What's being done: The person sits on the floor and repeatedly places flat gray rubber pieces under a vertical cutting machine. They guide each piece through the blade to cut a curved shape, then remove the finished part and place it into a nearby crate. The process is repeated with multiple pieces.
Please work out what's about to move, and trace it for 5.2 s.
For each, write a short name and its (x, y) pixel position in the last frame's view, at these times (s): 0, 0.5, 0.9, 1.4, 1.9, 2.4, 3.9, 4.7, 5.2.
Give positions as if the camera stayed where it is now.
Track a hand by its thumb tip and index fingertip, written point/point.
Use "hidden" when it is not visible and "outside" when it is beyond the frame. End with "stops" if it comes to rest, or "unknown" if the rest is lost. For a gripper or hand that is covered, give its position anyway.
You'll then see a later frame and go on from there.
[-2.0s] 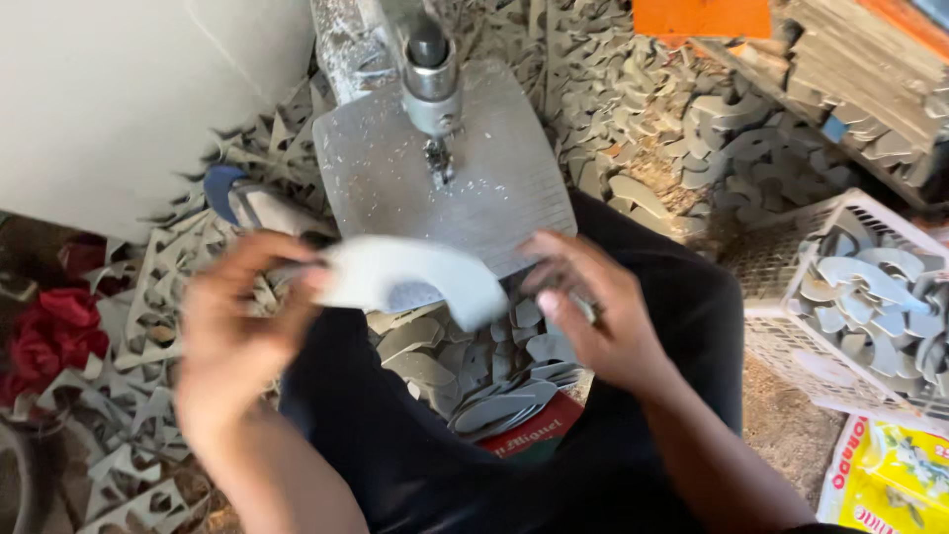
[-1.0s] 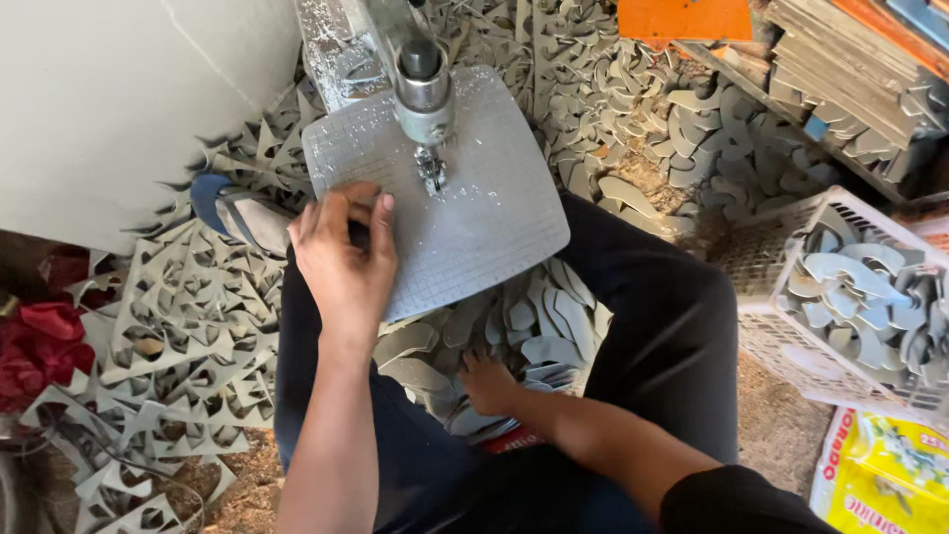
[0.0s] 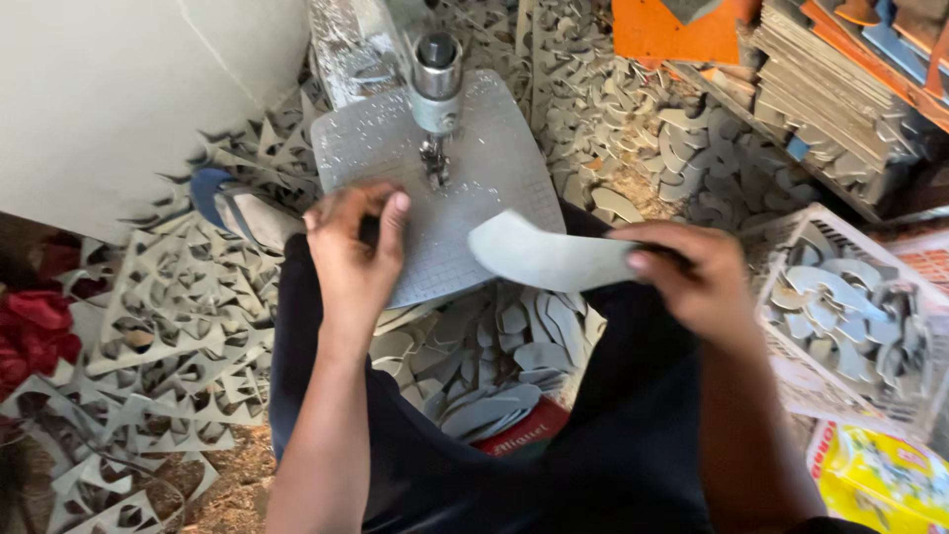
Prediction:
curved gray rubber piece: (556, 260) (487, 242) (476, 262) (465, 251) (463, 225) (453, 209) (449, 199) stops
left hand: (410, 199)/(397, 194) (445, 262)/(425, 216) (486, 292)/(482, 244) (409, 242)/(397, 225) (441, 251)/(413, 211) (415, 242)/(392, 200) (408, 227)/(380, 186) (402, 212)/(319, 169) (394, 191)/(316, 161)
right hand: (629, 263)/(617, 241) (551, 244)/(549, 207) (504, 272)/(489, 217) (512, 257)/(514, 211) (498, 249)/(504, 197) (491, 215)/(493, 167) (486, 209)/(493, 160) (480, 208)/(502, 173) (479, 218)/(504, 189)

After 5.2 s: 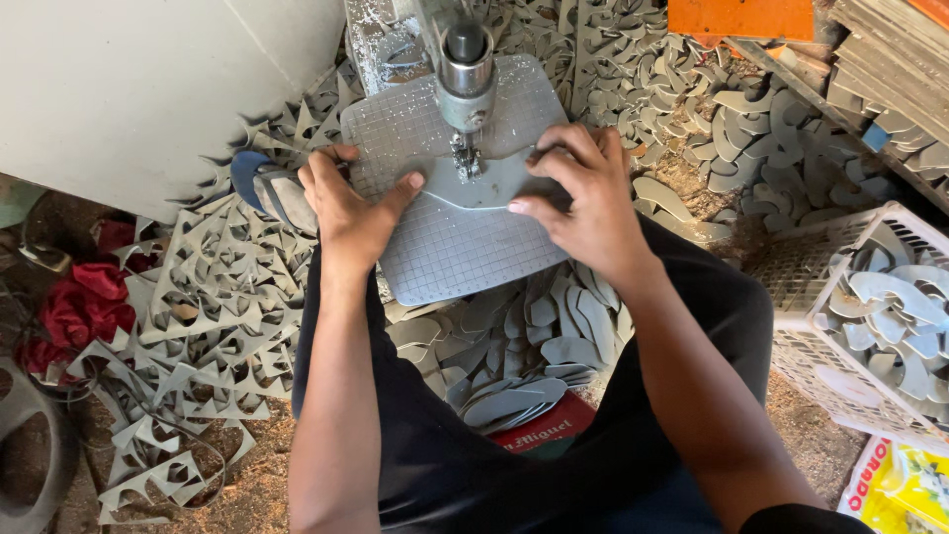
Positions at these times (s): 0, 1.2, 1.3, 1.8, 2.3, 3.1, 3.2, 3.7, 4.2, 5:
left hand: (424, 181)/(347, 149) (427, 134)/(340, 115) (427, 134)/(344, 118) (437, 169)/(415, 129) (437, 158)/(427, 119) (438, 162)/(439, 127) (438, 161)/(441, 125) (435, 159)/(445, 126) stops
right hand: (510, 212)/(537, 181) (514, 219)/(533, 198) (509, 222)/(530, 201) (520, 226)/(524, 201) (518, 231)/(530, 183) (496, 235)/(529, 195) (494, 236)/(527, 196) (478, 239)/(519, 202) (471, 234)/(514, 199) (454, 225)/(504, 193)

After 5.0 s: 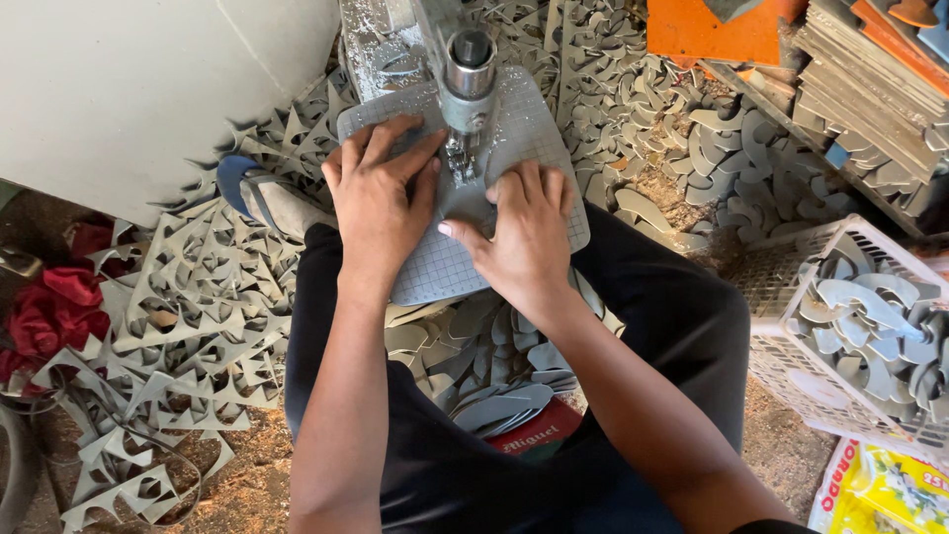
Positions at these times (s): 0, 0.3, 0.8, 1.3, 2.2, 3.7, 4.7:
curved gray rubber piece: (466, 193) (464, 191) (467, 194) (462, 192) (461, 183) (458, 165) (456, 154)
left hand: (431, 168)/(442, 136) (430, 168)/(441, 136) (468, 242)/(427, 176) (462, 224)/(431, 179) (453, 213)/(432, 169) (444, 193)/(431, 151) (441, 181)/(429, 143)
right hand: (446, 229)/(495, 199) (443, 225)/(493, 198) (494, 200)/(502, 155) (516, 191)/(492, 144) (514, 187)/(492, 139) (513, 186)/(498, 136) (511, 182)/(498, 131)

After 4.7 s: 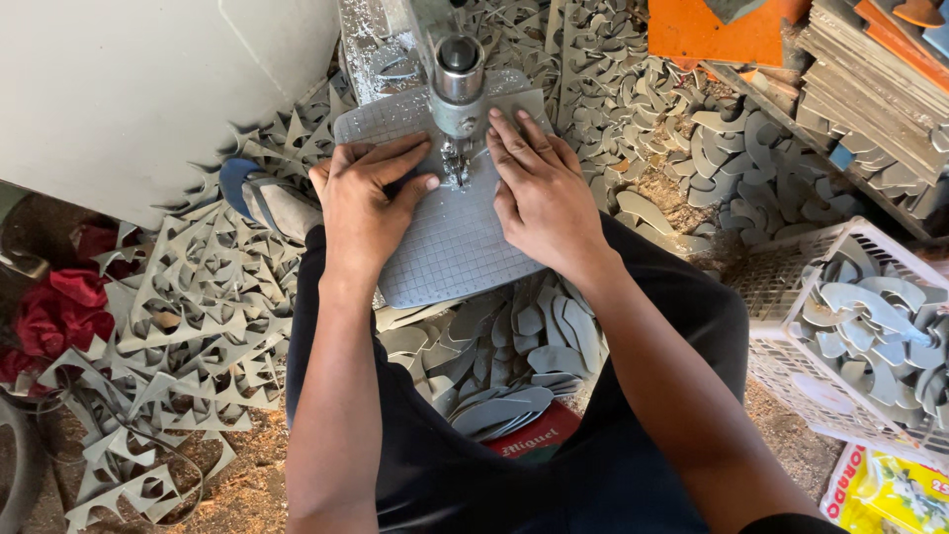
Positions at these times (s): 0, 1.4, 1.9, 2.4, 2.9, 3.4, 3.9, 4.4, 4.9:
curved gray rubber piece: (454, 157) (424, 212) hidden hidden hidden hidden hidden hidden hidden
curved gray rubber piece: hidden hidden hidden hidden hidden (614, 264) (512, 243) (517, 221) (493, 232)
left hand: (439, 184)/(426, 146) (470, 308)/(451, 313) (431, 214)/(425, 207) (430, 205)/(424, 203) (430, 205)/(425, 199) (431, 203)/(426, 201) (458, 234)/(449, 224) (486, 273)/(460, 224) (451, 252)/(443, 229)
right hand: (509, 185)/(496, 134) (483, 318)/(474, 259) (712, 251)/(745, 214) (477, 350)/(456, 318) (475, 360)/(454, 325) (649, 330)/(663, 260) (563, 255)/(549, 241) (547, 278)/(521, 282) (529, 257)/(531, 217)

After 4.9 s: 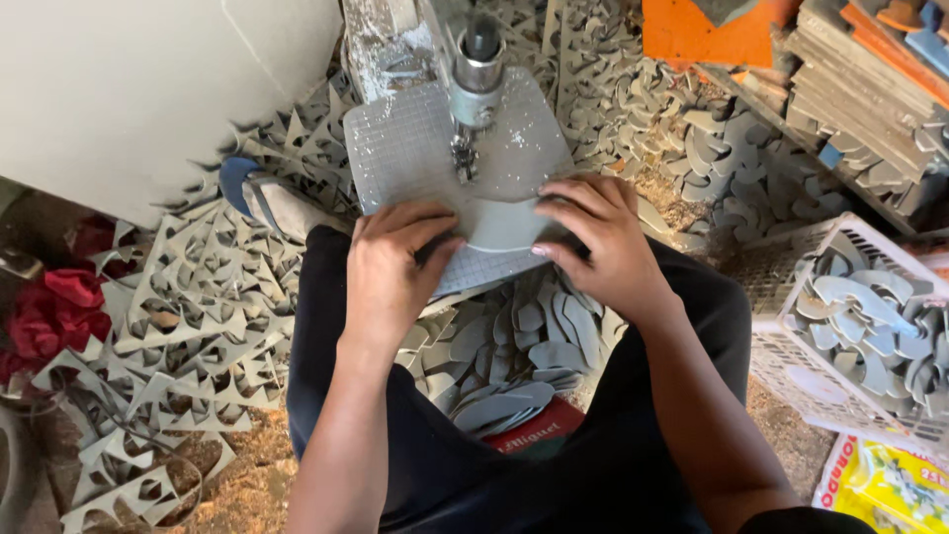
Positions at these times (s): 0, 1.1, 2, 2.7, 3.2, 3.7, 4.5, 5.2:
curved gray rubber piece: (500, 225) (485, 207) (475, 203) (468, 196) (466, 193) (463, 189) (460, 182) (489, 202)
left hand: (458, 245)/(451, 222) (464, 229)/(446, 205) (441, 204)/(431, 184) (430, 183)/(418, 173) (428, 177)/(415, 165) (426, 171)/(412, 159) (429, 156)/(413, 145) (451, 189)/(421, 151)
right hand: (534, 250)/(537, 211) (513, 238)/(511, 201) (500, 233)/(510, 206) (488, 228)/(507, 207) (483, 226)/(503, 205) (478, 223)/(501, 203) (466, 215)/(487, 189) (501, 243)/(527, 188)

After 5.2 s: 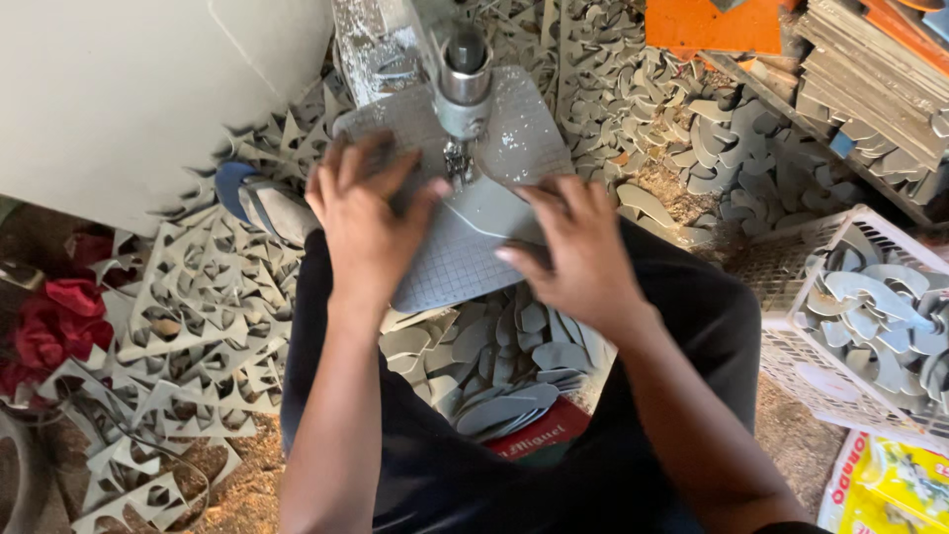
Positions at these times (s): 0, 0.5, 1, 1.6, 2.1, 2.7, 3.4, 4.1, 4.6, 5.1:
curved gray rubber piece: (486, 208) (479, 202) (477, 199) (475, 202) (472, 201) (468, 198) (463, 214) (457, 204) (450, 202) (449, 195)
left hand: (447, 194)/(415, 156) (478, 225)/(418, 154) (473, 224)/(422, 144) (458, 223)/(433, 129) (451, 213)/(429, 130) (443, 196)/(423, 125) (491, 258)/(430, 175) (471, 243)/(429, 166) (457, 235)/(426, 171) (447, 228)/(427, 172)
right hand: (499, 249)/(526, 193) (516, 238)/(536, 213) (505, 239)/(530, 216) (485, 242)/(511, 230) (470, 240)/(498, 228) (456, 232)/(488, 225) (526, 195)/(519, 153) (514, 190)/(493, 146) stops

